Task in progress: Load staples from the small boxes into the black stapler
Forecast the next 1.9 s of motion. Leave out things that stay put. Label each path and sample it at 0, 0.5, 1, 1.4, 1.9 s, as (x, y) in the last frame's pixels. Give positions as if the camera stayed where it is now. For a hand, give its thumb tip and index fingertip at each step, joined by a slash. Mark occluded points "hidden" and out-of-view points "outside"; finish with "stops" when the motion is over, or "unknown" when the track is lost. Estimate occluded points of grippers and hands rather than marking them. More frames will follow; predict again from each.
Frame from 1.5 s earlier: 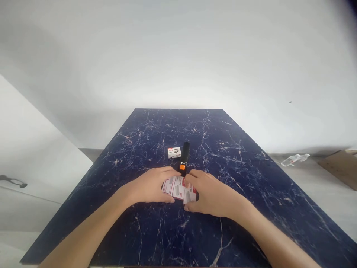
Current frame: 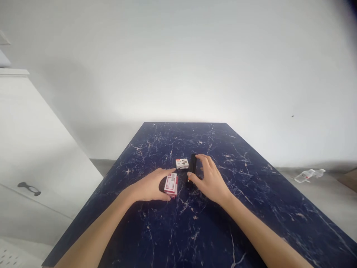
black stapler: (192, 168) (190, 171) stops
red and white staple box: (171, 182) (180, 177) stops
red and white staple box: (171, 194) (180, 187) stops
left hand: (173, 199)/(176, 168) (184, 193)/(182, 161) (185, 192)/(184, 163) (180, 183)/(181, 162) (175, 167)/(178, 159)
right hand: (192, 174)/(195, 157) (191, 183)/(190, 166) (190, 180)/(191, 166) (191, 176)/(191, 165) (191, 172)/(190, 166)

